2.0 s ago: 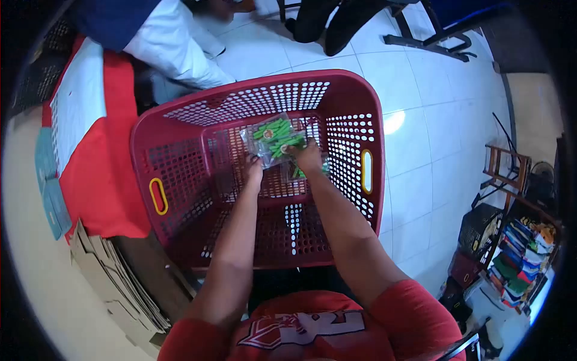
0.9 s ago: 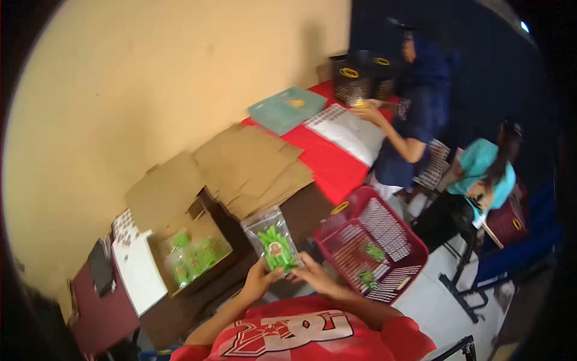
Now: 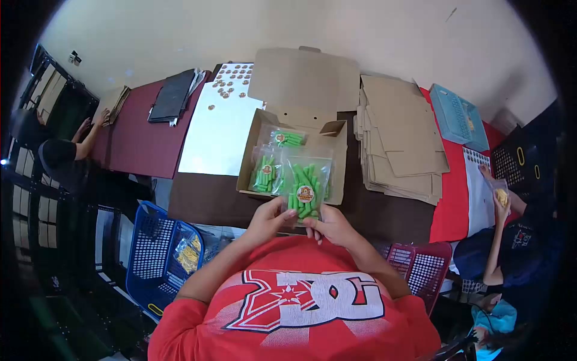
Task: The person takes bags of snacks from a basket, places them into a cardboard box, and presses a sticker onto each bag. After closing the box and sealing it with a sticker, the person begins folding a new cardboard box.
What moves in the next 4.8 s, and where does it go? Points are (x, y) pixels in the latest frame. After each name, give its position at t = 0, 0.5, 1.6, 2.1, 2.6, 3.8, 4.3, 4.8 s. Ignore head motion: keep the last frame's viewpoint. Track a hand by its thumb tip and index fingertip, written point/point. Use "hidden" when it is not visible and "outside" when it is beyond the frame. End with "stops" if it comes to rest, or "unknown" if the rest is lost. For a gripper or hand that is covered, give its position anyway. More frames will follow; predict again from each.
clear bag of green snacks: (305, 189) (313, 179) (269, 176) (269, 178) (267, 178) (269, 172) (274, 169) (270, 151)
left hand: (294, 211)/(294, 207) (313, 193)/(305, 183) (262, 182)/(260, 182) (260, 176)/(263, 176) (257, 177)/(261, 177) (263, 172)/(265, 169) (264, 180)/(263, 176) (261, 154)/(266, 151)
right hand: (304, 218)/(306, 214) (315, 194)/(319, 182) (271, 181)/(276, 187) (266, 184)/(276, 184) (267, 192)/(270, 183) (268, 180)/(278, 177) (273, 180)/(276, 178) (264, 155)/(277, 160)

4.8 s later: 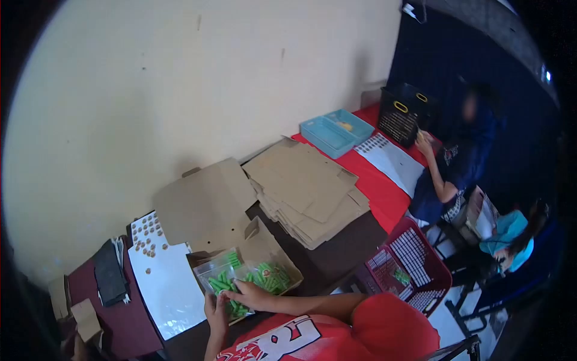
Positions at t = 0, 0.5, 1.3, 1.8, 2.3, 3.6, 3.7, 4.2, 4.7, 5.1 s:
clear bag of green snacks: (225, 287) (230, 287) (237, 280) (238, 289) (243, 298) (244, 307) (241, 311) (244, 303) (230, 297) (227, 264)
left hand: (222, 294)/(223, 289) (227, 292)/(230, 288) (224, 283)/(225, 285) (221, 284)/(221, 283) (223, 292)/(225, 290) (226, 307)/(228, 304) (219, 305)/(223, 305) (232, 309)/(231, 302) (203, 298)/(206, 295) (210, 295)/(194, 288)
right hand: (224, 293)/(235, 288) (233, 287)/(238, 285) (228, 283)/(233, 275) (227, 278)/(229, 271) (236, 285)/(238, 285) (240, 298)/(241, 287) (243, 299)/(241, 289) (240, 305)/(238, 290) (246, 298)/(244, 286) (235, 259)/(239, 250)

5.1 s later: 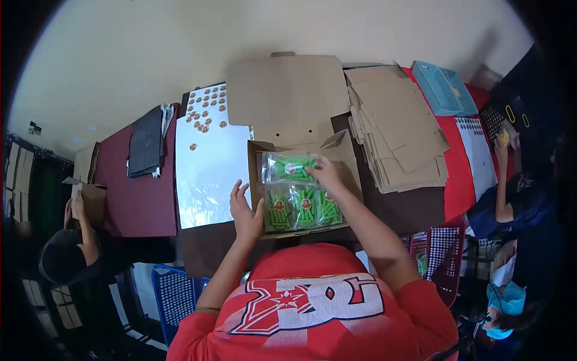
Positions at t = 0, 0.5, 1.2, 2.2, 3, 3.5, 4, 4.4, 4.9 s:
clear bag of green snacks: hidden hidden (440, 287) (415, 282) (464, 273) (395, 247) (300, 231) (300, 232) (285, 232)
left hand: (261, 200)/(245, 185) (273, 208)/(262, 191) (346, 214)/(346, 200) (405, 273)/(405, 267) (454, 262)/(454, 258) (383, 243)/(370, 228) (296, 226)/(292, 217) (296, 221)/(297, 215) (296, 234)/(288, 211)
right hand: (306, 167)/(313, 157) (297, 159)/(309, 145) (387, 250)/(391, 244) (404, 282)/(403, 293) (442, 283)/(446, 266) (379, 242)/(379, 228) (299, 234)/(308, 220) (305, 230)/(306, 218) (302, 220)/(304, 215)

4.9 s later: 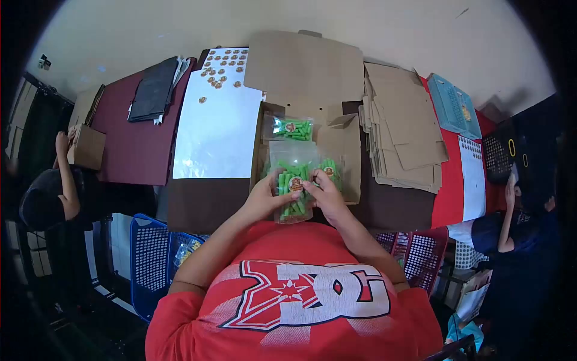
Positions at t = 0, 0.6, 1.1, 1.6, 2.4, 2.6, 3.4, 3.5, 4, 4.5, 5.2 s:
clear bag of green snacks: (292, 182) (298, 173) (301, 170) (304, 186) (317, 201) (320, 193) (373, 188) (388, 190) (411, 214) (410, 205) (409, 179)
left hand: (296, 194)/(291, 171) (297, 178)/(288, 159) (290, 174)/(287, 162) (291, 181)/(289, 171) (302, 177)/(299, 176) (301, 173)/(296, 172) (342, 185)/(340, 178) (346, 185)/(344, 184) (361, 179)/(360, 183) (372, 197)/(368, 180) (338, 166)/(338, 158)
right hand: (304, 182)/(305, 180) (300, 173)/(306, 170) (294, 178)/(307, 169) (297, 183)/(306, 177) (314, 176)/(313, 173) (324, 173)/(319, 174) (339, 176)/(360, 157) (351, 179)/(363, 160) (395, 181)/(380, 181) (361, 192)/(370, 167) (359, 190)/(374, 154)

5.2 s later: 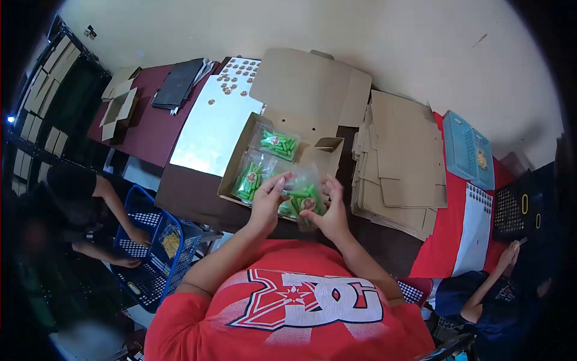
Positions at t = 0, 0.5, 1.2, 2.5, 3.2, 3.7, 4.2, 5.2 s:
clear bag of green snacks: (305, 197) (307, 152) (309, 159) hidden hidden (311, 159) stops
clear bag of green snacks: (372, 310) (372, 310) (372, 310) (372, 310) (385, 322) (424, 301) (280, 199) (287, 188)
left hand: (282, 179)/(289, 173) (294, 169)/(292, 150) (295, 173)/(293, 160) (373, 305)/(373, 305) (390, 309)/(390, 306) (410, 312)/(415, 290) (267, 215)/(270, 201) (279, 191)/(280, 189)
right hand: (302, 209)/(328, 177) (306, 162)/(310, 137) (306, 170)/(310, 149) (362, 327)/(360, 328) (379, 333)/(377, 336) (400, 322)/(414, 307) (287, 233)/(291, 230) (291, 196)/(294, 191)

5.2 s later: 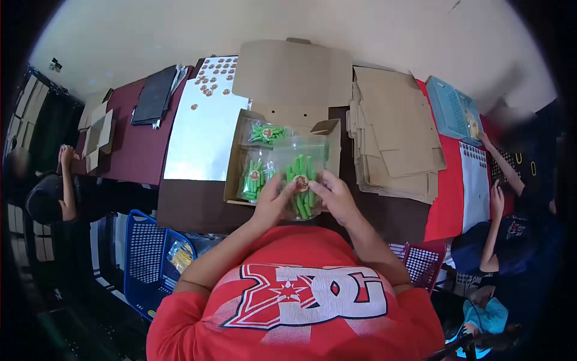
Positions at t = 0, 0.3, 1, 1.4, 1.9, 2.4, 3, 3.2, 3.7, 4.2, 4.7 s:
clear bag of green snacks: (301, 179) (307, 181) (324, 180) (311, 181) (301, 180) (306, 182) (307, 182) (305, 184) (311, 187) (306, 178) (320, 184)
left hand: (294, 184)/(293, 181) (303, 190)/(303, 179) (314, 182)/(308, 179) (304, 178)/(298, 174) (296, 180)/(288, 175) (299, 182)/(296, 175) (302, 185)/(296, 169) (295, 176)/(291, 172) (303, 183)/(299, 182) (285, 165)/(282, 162) (317, 198)/(311, 174)
right hand: (307, 186)/(307, 180) (312, 180)/(312, 180) (324, 182)/(328, 174) (313, 178)/(313, 172) (304, 177)/(306, 177) (306, 184)/(312, 175) (310, 193)/(312, 175) (307, 186)/(311, 174) (316, 176)/(316, 175) (323, 175)/(315, 170) (317, 194)/(320, 167)

